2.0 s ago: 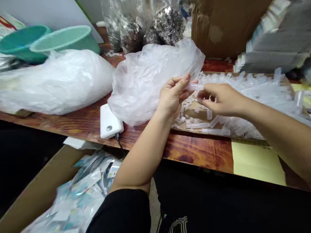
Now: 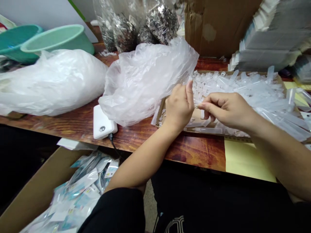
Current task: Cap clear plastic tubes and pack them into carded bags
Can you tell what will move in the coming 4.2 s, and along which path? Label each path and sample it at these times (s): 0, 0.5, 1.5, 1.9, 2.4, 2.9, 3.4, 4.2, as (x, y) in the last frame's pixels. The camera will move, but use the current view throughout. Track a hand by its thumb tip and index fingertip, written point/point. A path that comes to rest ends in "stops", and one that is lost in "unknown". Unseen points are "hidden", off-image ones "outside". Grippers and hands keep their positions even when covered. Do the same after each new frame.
clear plastic tube: (190, 87) (193, 78) (209, 95) (210, 98) (209, 95) (226, 93) hidden hidden
left hand: (191, 81)/(191, 95) (193, 82)/(195, 83) (210, 98)/(209, 105) (212, 98)/(206, 110) (211, 95)/(204, 109) (209, 101)/(205, 92) (166, 101)/(173, 98) (185, 122)/(186, 119)
right hand: (197, 104)/(204, 114) (207, 96)/(198, 93) (216, 99)/(215, 96) (209, 102)/(214, 104) (210, 98)/(214, 101) (222, 87)/(234, 97) (226, 94)/(228, 90) (197, 113)/(192, 115)

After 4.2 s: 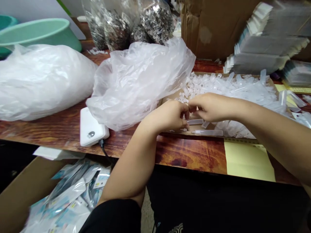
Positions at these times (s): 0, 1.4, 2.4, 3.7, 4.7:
clear plastic tube: (194, 122) (218, 98) (223, 102) (179, 91) (216, 110)
left hand: (184, 125)/(186, 122) (215, 101)/(216, 89) (224, 102)/(211, 99) (181, 84)/(174, 88) (219, 119)/(209, 108)
right hand: (196, 115)/(190, 117) (223, 97)/(225, 94) (232, 99)/(229, 102) (191, 108)/(189, 111) (216, 111)/(219, 114)

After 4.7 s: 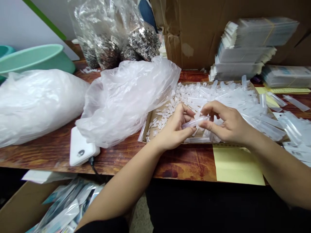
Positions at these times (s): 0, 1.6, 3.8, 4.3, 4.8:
crumpled translucent plastic bag: (127, 98) (127, 98) (124, 79) (124, 99) (124, 99)
clear plastic tube: (195, 122) (221, 87) hidden hidden hidden
clear plastic tube: hidden hidden (134, 89) (166, 106) (199, 111)
clear plastic tube: hidden hidden hidden (159, 90) (189, 99)
left hand: (200, 129)/(191, 119) (170, 107)/(165, 109) (131, 101)/(137, 92) (178, 94)/(169, 86) (208, 98)/(194, 103)
right hand: (197, 122)/(201, 123) (214, 90)/(222, 99) (169, 114)/(164, 116) (182, 109)/(178, 109) (212, 107)/(208, 105)

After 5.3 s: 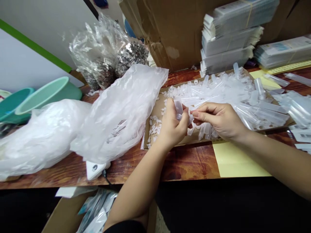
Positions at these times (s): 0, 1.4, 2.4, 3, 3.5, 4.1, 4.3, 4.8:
clear plastic tube: (187, 118) (153, 104) (185, 119) (187, 119) (187, 125) (187, 131) (219, 102) hidden
clear plastic tube: (178, 107) hidden (170, 111) (170, 110) (167, 110) (162, 109) (161, 109) (149, 108)
left hand: (193, 110)/(181, 111) (162, 102)/(159, 110) (177, 110)/(173, 118) (181, 113)/(175, 118) (183, 117)/(175, 129) (184, 116)/(177, 133) (173, 101)/(169, 117) (136, 91)/(152, 104)
right hand: (189, 115)/(192, 117) (193, 117)/(191, 120) (181, 115)/(195, 122) (178, 122)/(191, 121) (181, 116)/(196, 132) (188, 126)/(198, 134) (211, 102)/(219, 108) (181, 115)/(184, 110)

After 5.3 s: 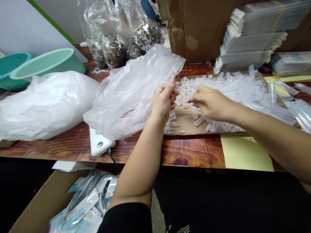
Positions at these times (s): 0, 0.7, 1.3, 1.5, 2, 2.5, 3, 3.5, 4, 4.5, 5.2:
clear plastic tube: (175, 88) (205, 93) (201, 96) (202, 98) (195, 98) (193, 94) (175, 91) (174, 90) (198, 99) (204, 100) (208, 99)
left hand: (177, 72)/(180, 85) (197, 88)/(195, 93) (207, 90)/(197, 95) (205, 94)/(198, 99) (205, 98)/(203, 102) (202, 94)/(201, 95) (188, 84)/(188, 87) (185, 86)/(184, 88) (204, 96)/(199, 102) (209, 98)/(202, 105) (207, 104)/(201, 105)
right hand: (195, 106)/(187, 106) (212, 97)/(219, 99) (211, 101)/(222, 108) (212, 100)/(220, 104) (200, 93)/(209, 96) (201, 91)/(207, 89) (193, 92)/(200, 93) (198, 103)/(196, 102) (203, 99)/(204, 98) (207, 97)/(212, 103) (203, 96)/(216, 105)

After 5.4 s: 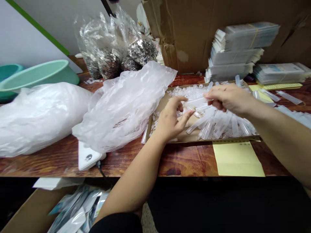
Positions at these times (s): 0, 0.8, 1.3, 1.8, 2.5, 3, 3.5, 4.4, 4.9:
clear plastic tube: hidden (165, 104) (157, 93) (190, 101) (199, 117) (200, 116) (182, 104) (170, 101) (194, 105)
left hand: (192, 111)/(186, 105) (167, 92)/(160, 92) (163, 90)/(157, 88) (181, 98)/(173, 101) (199, 119)/(198, 121) (199, 118)/(200, 120) (186, 106)/(187, 106) (173, 101)/(173, 102) (192, 109)/(183, 112)
right hand: (201, 95)/(211, 102) (179, 121)/(178, 122) (170, 126)/(170, 127) (206, 102)/(205, 101) (204, 116)/(201, 118) (205, 114)/(208, 122) (191, 110)/(196, 113) (190, 123)/(187, 125) (201, 107)/(203, 102)

